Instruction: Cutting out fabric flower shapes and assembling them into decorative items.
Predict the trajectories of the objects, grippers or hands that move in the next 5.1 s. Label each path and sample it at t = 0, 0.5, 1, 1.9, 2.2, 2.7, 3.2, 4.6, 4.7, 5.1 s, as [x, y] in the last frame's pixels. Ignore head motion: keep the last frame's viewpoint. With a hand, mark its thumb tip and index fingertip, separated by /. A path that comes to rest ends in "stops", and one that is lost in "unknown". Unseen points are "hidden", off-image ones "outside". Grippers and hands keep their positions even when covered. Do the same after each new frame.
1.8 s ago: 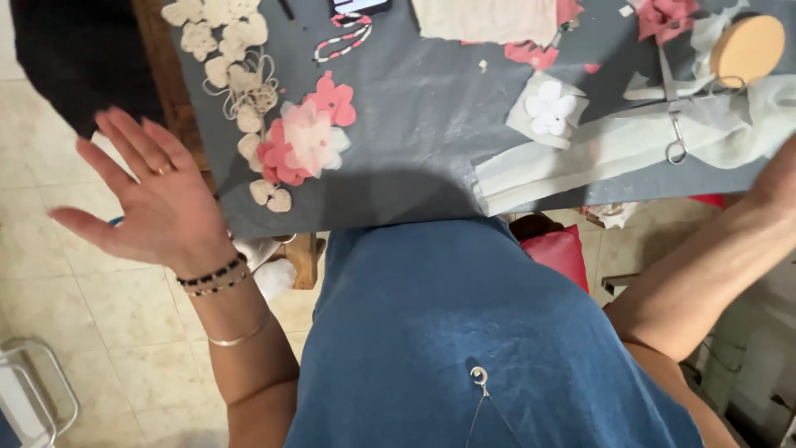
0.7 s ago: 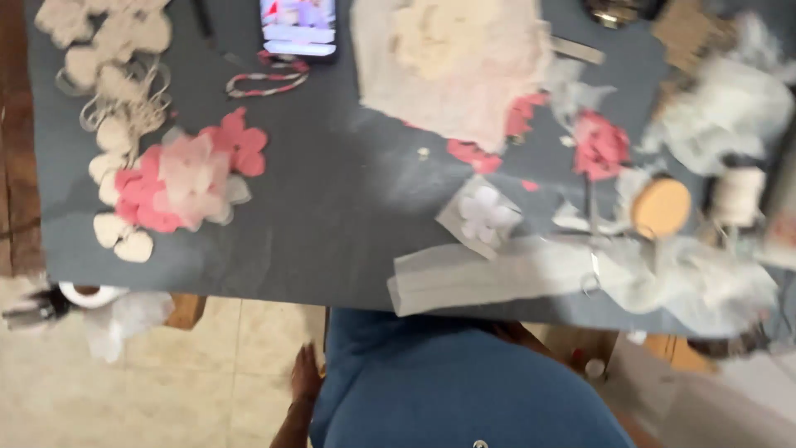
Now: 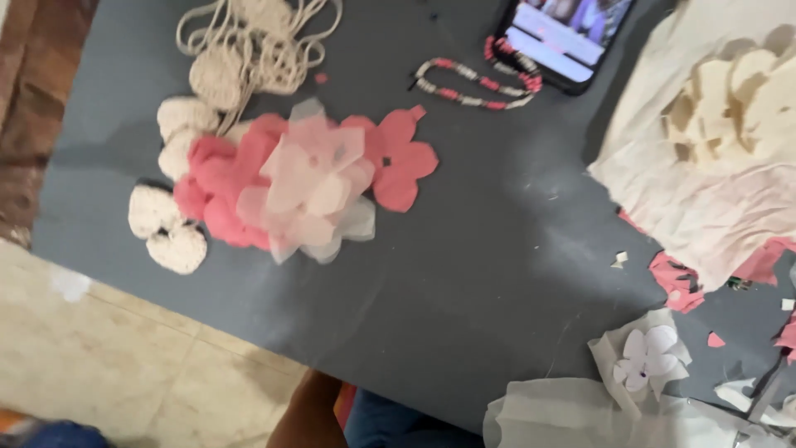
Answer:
sheer white fabric with pinned flower template: [642, 361] [642, 361] [642, 361] [642, 361] [642, 361] [642, 364] [644, 377] [700, 391] [702, 403] [683, 383]
left hand: [363, 355]/[368, 348] [380, 295]/[387, 284] [365, 296]/[371, 286] outside [639, 427]/[628, 403] [654, 374]/[665, 379] [655, 390]/[708, 361] outside outside outside/[721, 438]
right hand: [572, 398]/[563, 378] [558, 334]/[566, 305] [522, 350]/[547, 323] outside outside [722, 412]/[727, 377] [692, 426]/[722, 414] outside outside [729, 436]/[750, 425]

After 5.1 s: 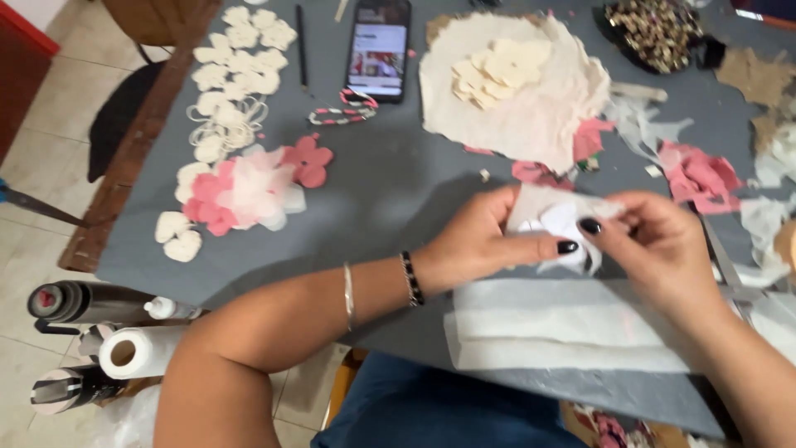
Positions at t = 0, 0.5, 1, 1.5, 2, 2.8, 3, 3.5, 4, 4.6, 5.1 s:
sheer white fabric with pinned flower template: [561, 228] [541, 245] [543, 252] [547, 238] [554, 222] [547, 210] [547, 209] [525, 185] [510, 164] [528, 180] [546, 209]
large silver metal scissors: [736, 292] [736, 292] [736, 292] [736, 292] [736, 292] [732, 284] [770, 272] outside [714, 116] [696, 138] [642, 175]
left hand: [558, 250]/[558, 214] [546, 244]/[542, 243] [542, 245]/[546, 237] [548, 243]/[561, 228] [533, 233]/[541, 214] [535, 219]/[518, 228] [534, 220]/[524, 228] [519, 191]/[521, 193] [506, 168]/[512, 152] [516, 188]/[529, 163] [534, 219]/[544, 186]
right hand: [591, 230]/[593, 212] [585, 273]/[583, 243] [586, 284]/[586, 258] [590, 267]/[589, 252] [741, 192]/[732, 180] outside/[793, 263] outside outside [695, 132]/[677, 145] [657, 194]/[649, 146] [566, 229]/[599, 210]

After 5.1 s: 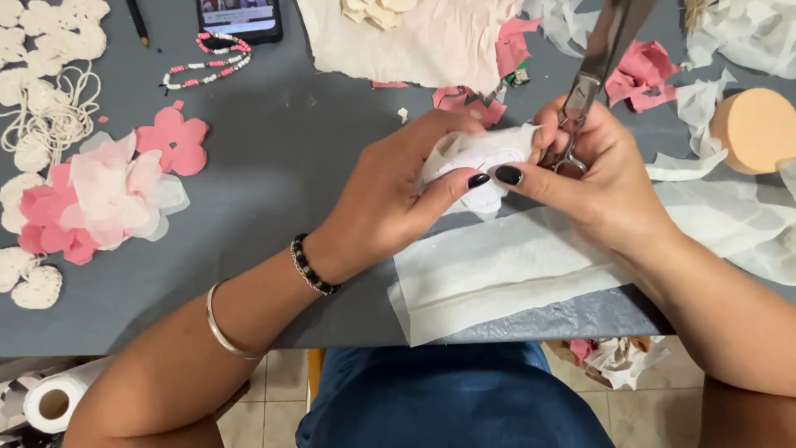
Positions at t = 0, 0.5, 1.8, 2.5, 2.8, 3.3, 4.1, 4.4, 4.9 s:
sheer white fabric with pinned flower template: [479, 168] [482, 157] outside [536, 102] [541, 111] [569, 90] [556, 78] [560, 78] [575, 115]
large silver metal scissors: [582, 93] [594, 74] [568, 126] [686, 51] [690, 44] [736, 33] [747, 27] [689, 50] [726, 31]
left hand: [469, 175]/[474, 132] [486, 175]/[496, 150] outside [529, 104]/[546, 47] [542, 113]/[526, 78] [490, 115]/[525, 66] [546, 79]/[531, 55] [552, 82]/[540, 44] [584, 131]/[589, 65]
right hand: [509, 175]/[541, 145] [521, 162]/[553, 142] [581, 249]/[554, 185] [598, 154]/[581, 66] [573, 119]/[587, 115] [611, 95]/[639, 77] [745, 108]/[624, 65] [576, 119]/[592, 96] [600, 114]/[622, 83]

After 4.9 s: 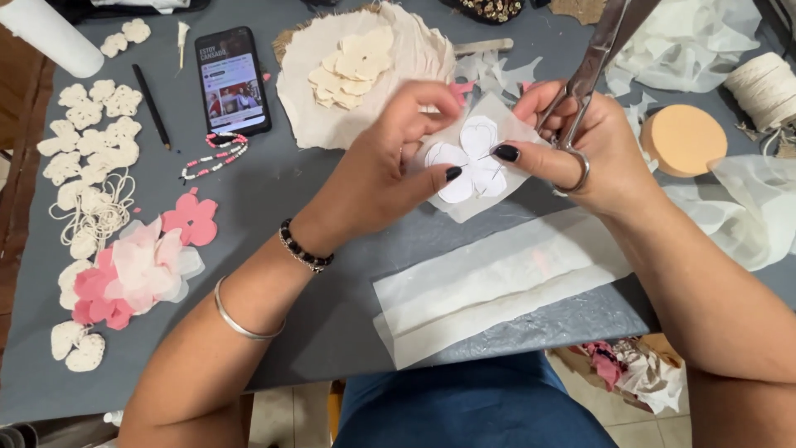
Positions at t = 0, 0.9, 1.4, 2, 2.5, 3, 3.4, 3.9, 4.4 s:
sheer white fabric with pinned flower template: [474, 157] [461, 100] [385, 29] [407, 53] [398, 46] [394, 38] [401, 39] [413, 53] [413, 60]
large silver metal scissors: [585, 77] [576, 81] [483, 159] [461, 148] [471, 141] [482, 135] [491, 136] [491, 147] [485, 154]
left hand: [455, 170]/[463, 123] [429, 146]/[471, 112] [397, 99]/[409, 48] [415, 119]/[429, 68] [412, 113]/[409, 46] [410, 111]/[412, 43] [401, 116]/[421, 45] [386, 126]/[427, 72] [384, 131]/[424, 78]
right hand: [504, 151]/[516, 126] [491, 152]/[498, 139] [486, 229]/[452, 211] [449, 241]/[458, 220] [447, 224]/[470, 220] [455, 222]/[487, 212] [468, 226]/[502, 209] [477, 237]/[509, 211] [474, 241]/[509, 213]

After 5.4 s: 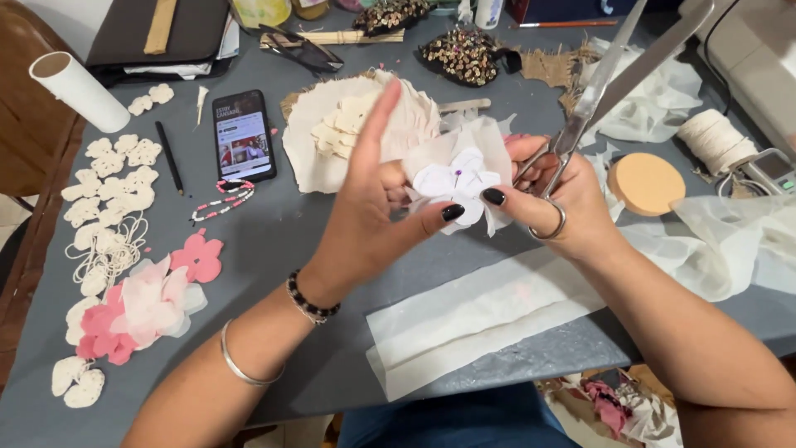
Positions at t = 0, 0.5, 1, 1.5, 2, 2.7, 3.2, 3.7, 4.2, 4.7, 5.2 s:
sheer white fabric with pinned flower template: [458, 177] [433, 199] [437, 197] [440, 208] [442, 235] [386, 171] [392, 168] [427, 205] [438, 198] [436, 204] [435, 204]
large silver metal scissors: [571, 134] [547, 154] [548, 151] [547, 146] [541, 155] [497, 208] [494, 219] [486, 213] [473, 196] [466, 187] [476, 182]
left hand: [453, 211]/[405, 99] [433, 206]/[423, 128] [437, 208]/[433, 148] [448, 212]/[439, 185] [446, 225]/[452, 208] [379, 153]/[388, 144] [394, 149]/[400, 139] [432, 184]/[434, 168] [434, 186]/[439, 166] [424, 183]/[435, 165] [417, 181]/[431, 168]
right hand: [492, 193]/[497, 169] [476, 220]/[474, 187] [477, 207]/[478, 179] [478, 210]/[477, 188] [477, 223]/[479, 188] [525, 283]/[520, 251] [524, 299]/[495, 250] [503, 302]/[483, 247] [479, 291]/[458, 243] [447, 294]/[446, 256] [475, 297]/[462, 259]

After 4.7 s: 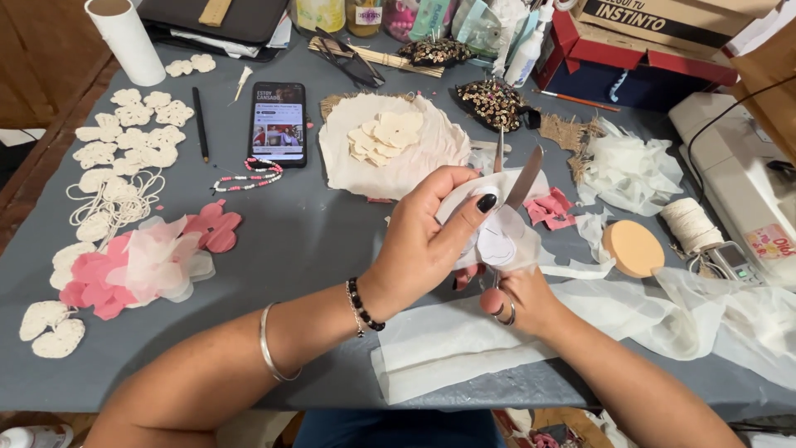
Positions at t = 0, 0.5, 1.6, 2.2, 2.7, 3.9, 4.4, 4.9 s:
sheer white fabric with pinned flower template: [493, 224] [493, 224] [488, 221] [464, 207] [435, 196] [400, 165] [407, 170] [419, 179]
large silver metal scissors: [504, 218] [503, 217] [510, 223] [508, 228] [496, 228] [487, 231] [483, 238] [483, 248]
left hand: [490, 202]/[497, 191] [486, 199]/[493, 192] [480, 196]/[483, 192] [464, 172]/[472, 166] [457, 156]/[450, 160] [407, 180]/[399, 167] [396, 182]/[395, 167] [396, 193]/[400, 185]
right hand: [476, 309]/[466, 278] [488, 320]/[473, 286] [483, 304]/[497, 283] [483, 300]/[501, 281] [483, 297]/[509, 278] [480, 299]/[495, 277] [481, 303]/[498, 284] [485, 326]/[496, 293]

